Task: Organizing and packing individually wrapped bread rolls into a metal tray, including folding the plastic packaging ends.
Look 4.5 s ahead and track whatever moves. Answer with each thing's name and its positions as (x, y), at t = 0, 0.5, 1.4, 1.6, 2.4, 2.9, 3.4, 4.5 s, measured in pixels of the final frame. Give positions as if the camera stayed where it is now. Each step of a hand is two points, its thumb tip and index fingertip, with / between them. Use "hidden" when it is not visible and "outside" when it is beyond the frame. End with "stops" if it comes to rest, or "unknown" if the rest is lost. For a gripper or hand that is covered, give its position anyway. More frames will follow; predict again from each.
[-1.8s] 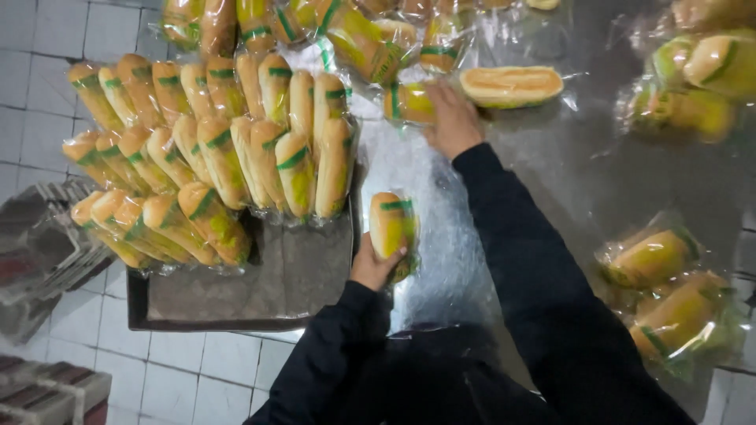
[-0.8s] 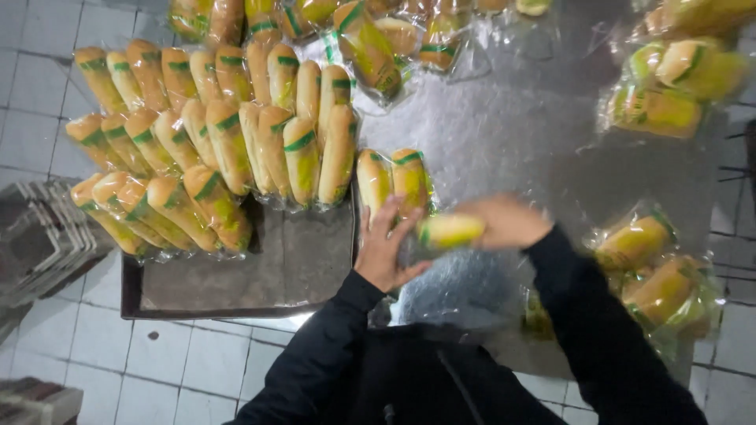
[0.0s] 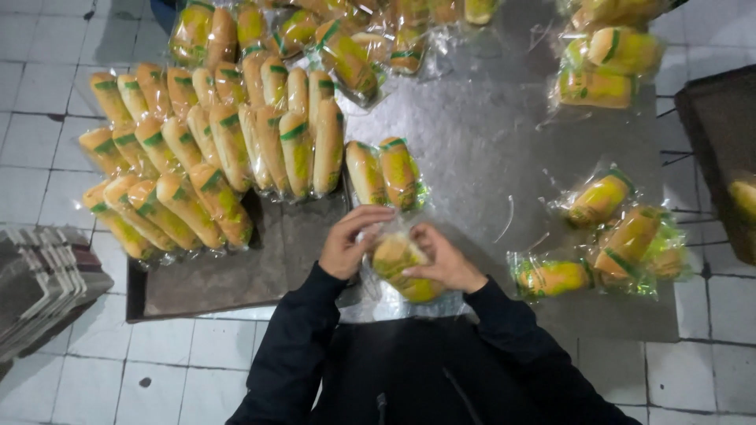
wrapped bread roll: (404, 264) (421, 259) (423, 273) (419, 275) (419, 270) (419, 266) (408, 262) (414, 261)
left hand: (381, 227)/(394, 218) (406, 253)/(404, 252) (424, 286)/(410, 277) (427, 299)/(415, 286) (432, 298)/(418, 284) (421, 278)/(411, 274) (427, 257)/(418, 251) (424, 279)/(412, 268)
right hand: (401, 276)/(407, 234) (449, 223)/(430, 251) (425, 273)/(431, 273) (417, 297)/(424, 292) (420, 298)/(427, 295) (512, 242)/(526, 248) (422, 258)/(420, 259) (426, 285)/(428, 279)

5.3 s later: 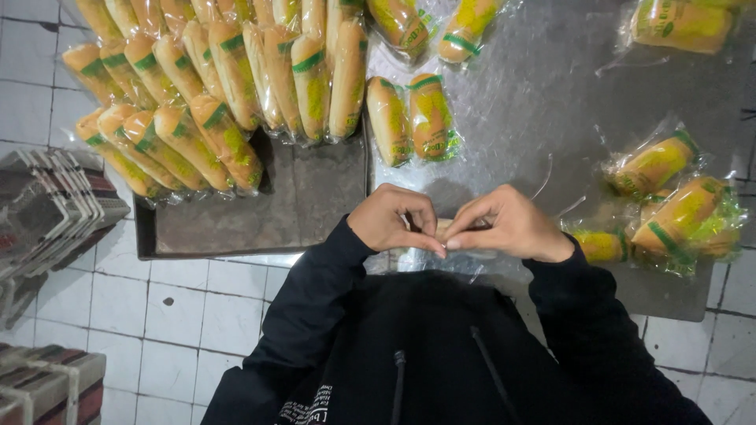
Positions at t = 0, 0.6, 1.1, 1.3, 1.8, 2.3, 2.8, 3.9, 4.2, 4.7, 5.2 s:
wrapped bread roll: (442, 231) (440, 214) (438, 201) (433, 218) (516, 83) (413, 136) (537, 170) (653, 86) stops
wrapped bread roll: (468, 27) (468, 27) (468, 27) (468, 27) (468, 27) (468, 27) (468, 27) (468, 27) (478, 60) (527, 178) (527, 178)
wrapped browned bread roll: hidden hidden hidden hidden hidden hidden hidden hidden (452, 59) (496, 132) (496, 132)
left hand: (445, 251)/(432, 238) (446, 260)/(433, 245) (423, 200)/(403, 201) (432, 202)/(414, 206) (424, 154)/(413, 160) (453, 196)/(444, 157) (439, 205)/(437, 188) (383, 166)/(384, 168) (396, 133)/(398, 140) (405, 124)/(409, 133) (410, 125)/(414, 132)
right hand: (447, 247)/(444, 239) (444, 251)/(448, 252) (484, 229)/(479, 163) (472, 220)/(471, 204) (492, 144)/(499, 134) (491, 187)/(485, 174) (561, 162)/(560, 173) (424, 1)/(430, 1) outside unknown

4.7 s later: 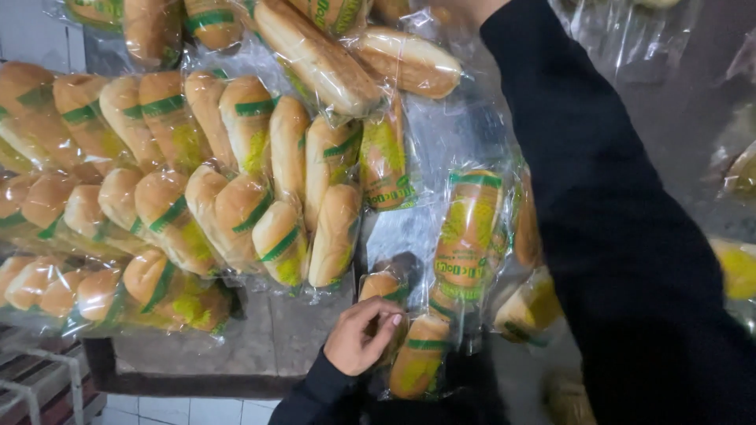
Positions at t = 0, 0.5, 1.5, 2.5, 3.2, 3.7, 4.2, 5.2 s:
wrapped bread roll: hidden (480, 265) (396, 417) outside outside outside outside (231, 402)
wrapped bread roll: hidden hidden outside outside outside outside outside (466, 345)
left hand: (397, 317)/(402, 318) (403, 329)/(407, 327) outside/(390, 419) outside outside outside outside (280, 360)/(214, 337)

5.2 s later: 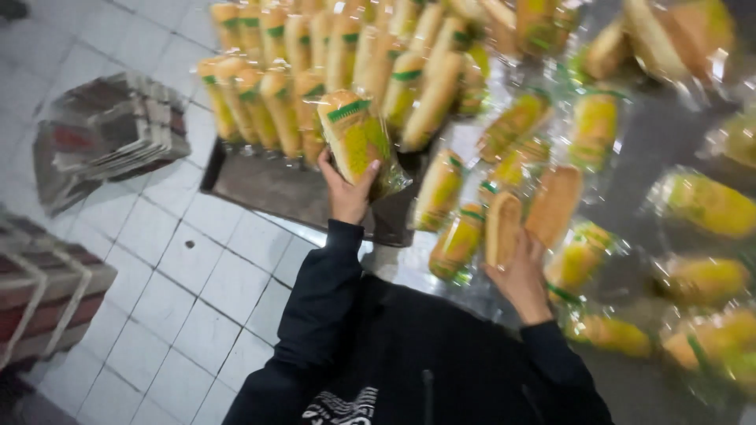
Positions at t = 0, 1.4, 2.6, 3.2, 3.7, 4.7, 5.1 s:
wrapped bread roll: (357, 142) (331, 124) stops
wrapped bread roll: (504, 228) (471, 217) (482, 290) (489, 270) (599, 222) (348, 162) (395, 187)
left hand: (379, 158)/(330, 141) (471, 249)/(464, 199) (498, 291)/(492, 280) (497, 245)/(479, 246) (483, 267)/(463, 263) (367, 188)/(341, 163) (410, 206)/(381, 187)
right hand: (483, 265)/(517, 227) (547, 224)/(504, 221) (486, 297)/(495, 295) (503, 291)/(510, 250) (591, 298)/(583, 312) (424, 208)/(453, 207) (414, 232)/(437, 210)

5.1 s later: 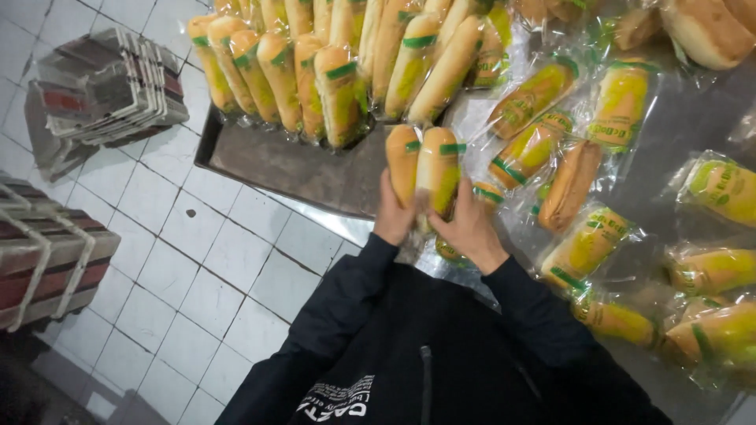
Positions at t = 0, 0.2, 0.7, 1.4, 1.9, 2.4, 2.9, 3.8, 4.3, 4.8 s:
wrapped bread roll: (439, 172) (411, 161) (394, 109) (388, 106) (388, 106) (388, 106) (388, 106) (387, 107) (395, 112) (395, 112)
wrapped bread roll: (469, 221) (469, 221) (469, 221) (469, 221) (469, 221) (469, 221) (469, 221) (461, 220) (475, 214) (499, 222)
wrapped bread roll: (404, 165) (377, 139) (361, 95) (356, 106) stops
left hand: (419, 186)/(388, 164) (415, 172)/(359, 140) (400, 128)/(360, 93) (439, 110)/(465, 67) (449, 103)/(436, 78) (445, 95)/(442, 72) (287, 101)/(275, 90) (390, 140)/(391, 111) (475, 221)/(457, 200) (473, 247)/(480, 210)
right hand: (422, 214)/(447, 191) (433, 222)/(442, 186) (486, 229)/(484, 219) (482, 241)/(476, 229) (487, 249)/(482, 236) (485, 253)/(481, 240) (491, 249)/(487, 238) (462, 234)/(485, 244) (471, 238)/(487, 221) (572, 233)/(584, 221)

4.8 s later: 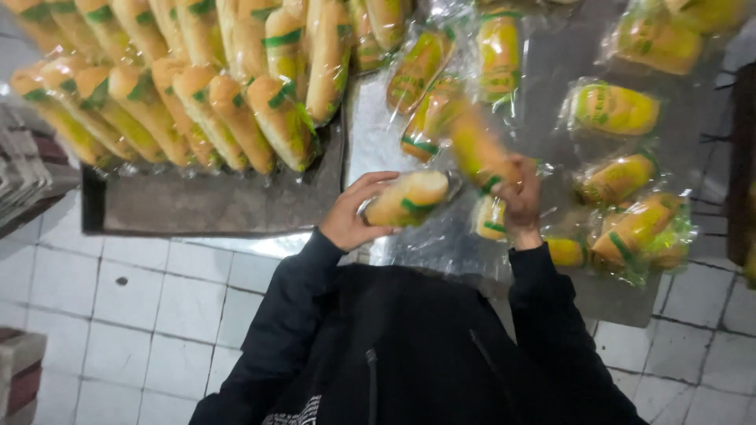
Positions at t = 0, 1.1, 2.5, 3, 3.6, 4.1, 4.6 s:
wrapped bread roll: (406, 198) (291, 102) (294, 122) stops
wrapped browned bread roll: (478, 148) (319, 102) (325, 118) stops
wrapped bread roll: (430, 118) (430, 118) (462, 197) (428, 213) (429, 227) (429, 231) (399, 260)
left hand: (401, 226)/(397, 187) (331, 127)/(302, 122) (415, 211)/(444, 185) (397, 182)/(410, 176) (435, 221)/(430, 212) (421, 227)/(413, 222) (424, 248)/(413, 240)
right hand: (491, 182)/(498, 167) (423, 209)/(415, 201) (472, 175)/(461, 170) (413, 240)/(435, 169) (437, 220)/(434, 225) (445, 221)/(444, 224) (418, 255)/(416, 248)

